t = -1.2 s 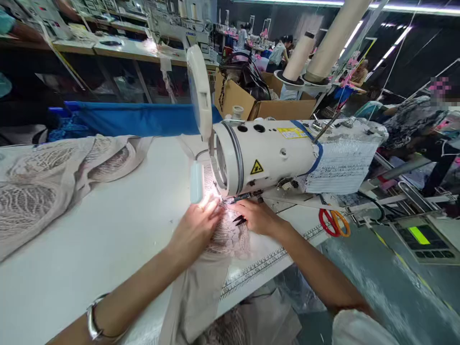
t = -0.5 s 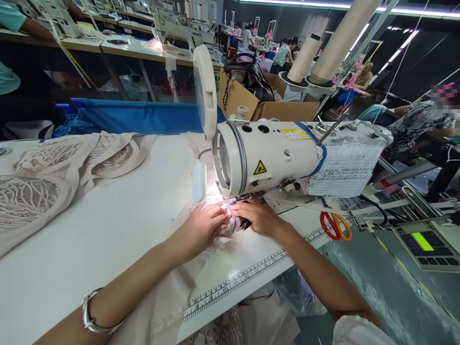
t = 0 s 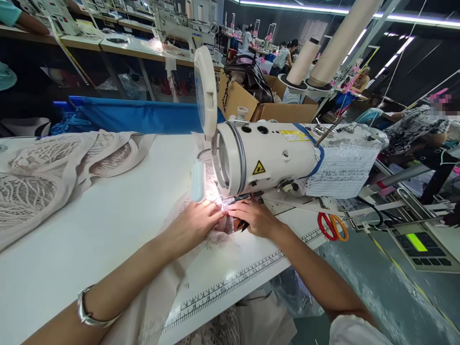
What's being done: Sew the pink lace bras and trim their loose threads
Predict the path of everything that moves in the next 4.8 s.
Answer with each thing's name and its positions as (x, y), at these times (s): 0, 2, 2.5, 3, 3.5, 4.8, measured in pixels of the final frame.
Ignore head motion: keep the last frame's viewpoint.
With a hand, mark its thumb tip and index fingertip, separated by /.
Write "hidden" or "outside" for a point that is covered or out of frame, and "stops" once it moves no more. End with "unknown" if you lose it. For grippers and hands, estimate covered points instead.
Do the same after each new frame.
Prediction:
pink lace bra: (198, 211) (192, 197) (185, 192) (183, 183) (174, 177) (174, 177)
small thread snips: (243, 225) (246, 227) (243, 223) (244, 222) (252, 235) hidden
left hand: (212, 217)/(226, 218) (215, 225)/(229, 222) (208, 214)/(224, 213) (205, 207)/(220, 205) unknown
right hand: (241, 213)/(227, 215) (236, 220)/(230, 221) (247, 214)/(231, 216) (248, 213)/(232, 217) (257, 227)/(241, 235) outside

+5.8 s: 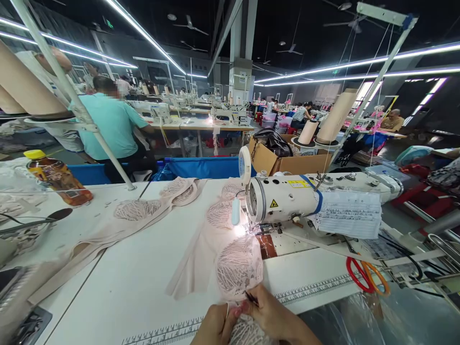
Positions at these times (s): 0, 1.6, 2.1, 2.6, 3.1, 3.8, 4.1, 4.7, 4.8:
pink lace bra: (241, 292) (223, 295) (258, 282) (256, 271) (256, 269) (263, 270) stops
small thread snips: (251, 298) (264, 301) (281, 274) (266, 244) (261, 242) (260, 248) (256, 249) stops
left hand: (240, 303)/(230, 329) (187, 242)/(176, 223) (269, 297)/(271, 266) (262, 274)/(262, 272) (261, 271)/(267, 265) (257, 266)/(254, 248) (257, 263)/(254, 254) (257, 261)/(253, 241) (258, 261)/(253, 240)
right hand: (237, 303)/(251, 310) (252, 299)/(259, 313) (279, 275)/(287, 283) (260, 241)/(262, 247) (261, 240)/(260, 244) (261, 245)/(259, 246) (258, 243)/(255, 245) (260, 247)/(252, 238) (260, 247)/(252, 236)

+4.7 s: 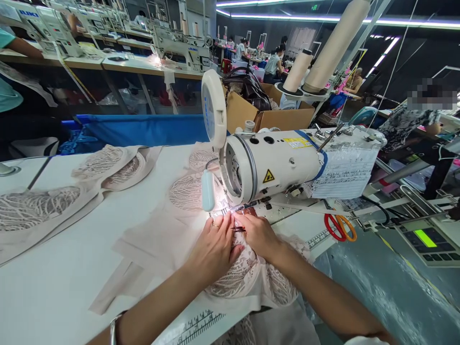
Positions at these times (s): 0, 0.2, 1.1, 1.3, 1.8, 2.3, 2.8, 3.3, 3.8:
pink lace bra: (255, 270) (255, 270) (249, 265) (248, 261) (245, 264) (242, 255) (241, 248) (239, 243) (240, 238)
small thread snips: (239, 229) (239, 229) (238, 226) (235, 223) (253, 252) (248, 232) (248, 227) (248, 226) (253, 220)
left hand: (241, 242)/(234, 219) (242, 242)/(234, 217) (224, 234)/(233, 235) (224, 231)/(232, 233) (237, 247)/(235, 233) (238, 241)/(238, 238) (236, 236)/(236, 226) (233, 235)/(234, 223) (234, 233)/(233, 225)
right hand: (242, 224)/(232, 215) (243, 223)/(232, 213) (242, 219)/(234, 219) (242, 217)/(235, 221) (249, 242)/(256, 250) (254, 231)/(236, 215) (253, 224)/(235, 217) (249, 219)/(236, 219) (248, 223)/(246, 215)

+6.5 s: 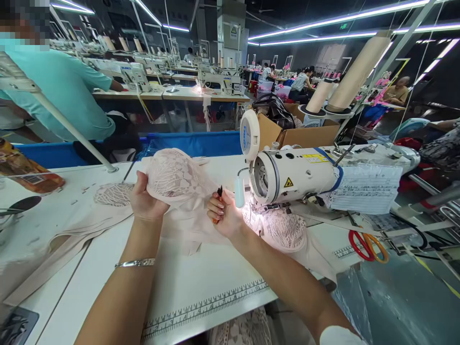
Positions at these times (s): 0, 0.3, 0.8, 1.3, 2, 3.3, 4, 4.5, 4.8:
pink lace bra: (183, 187) (183, 188) (206, 238) (245, 320) outside outside outside outside outside
small thread snips: (218, 201) (219, 200) (240, 229) (278, 295) (312, 306) outside (316, 341) (355, 319) (348, 313)
right hand: (220, 188)/(219, 198) (220, 186)/(219, 197) (229, 220)/(222, 245) (264, 302)/(273, 313) (310, 334)/(315, 331) outside (302, 304)/(292, 308) (334, 328)/(335, 327) (323, 297)/(341, 313)

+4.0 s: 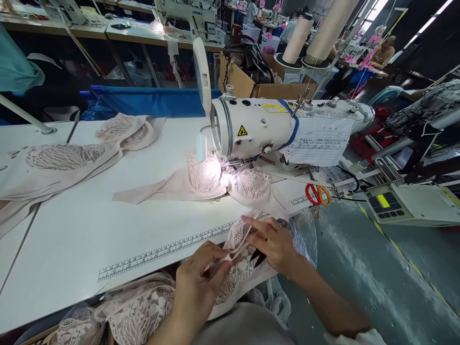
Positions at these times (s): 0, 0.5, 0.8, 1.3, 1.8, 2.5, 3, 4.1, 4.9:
pink lace bra: (234, 266) (227, 267) (228, 265) (227, 261) (242, 279) (243, 271) (246, 270) stops
small thread snips: (258, 256) (286, 238) (282, 235) (284, 224) (272, 246) (286, 231) (289, 229) (274, 228) (273, 227)
left hand: (229, 259)/(232, 260) (210, 249)/(206, 250) (208, 247)/(204, 250) (207, 245)/(205, 246) (254, 252)/(252, 270) (247, 247)/(243, 261) (247, 244)/(240, 259) (266, 237)/(260, 244) (265, 234)/(259, 246)
right hand: (252, 235)/(245, 239) (268, 245)/(272, 245) (267, 228)/(278, 236) (266, 226)/(270, 229) (251, 258)/(255, 251) (268, 241)/(270, 239) (269, 235)/(282, 233) (262, 236)/(260, 231) (260, 234)/(259, 226)

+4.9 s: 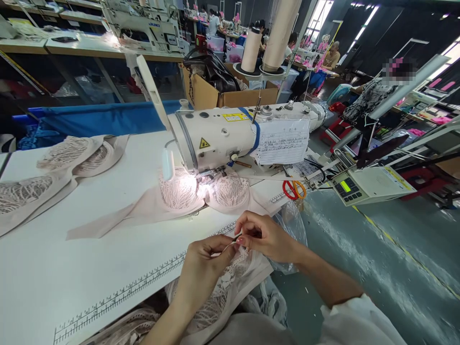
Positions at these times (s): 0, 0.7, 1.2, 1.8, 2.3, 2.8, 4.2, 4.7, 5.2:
pink lace bra: (229, 283) (228, 282) (228, 282) (224, 275) (209, 275) (214, 274) outside outside (133, 344)
small thread snips: (249, 233) (250, 230) (249, 232) (285, 222) (273, 217) (272, 213) (217, 283) (170, 276) (184, 283)
left hand: (241, 242)/(239, 256) (240, 240)/(226, 244) (241, 243)/(226, 245) (204, 262)/(204, 266) (186, 257)/(180, 260) (184, 261)/(178, 261) unknown
right hand: (235, 244)/(237, 235) (240, 239)/(241, 240) (239, 240)/(239, 241) (265, 224)/(268, 228) (258, 219)/(261, 219) (253, 218)/(258, 220) (209, 279)/(207, 293) (182, 266)/(168, 274) (193, 261)/(172, 266)

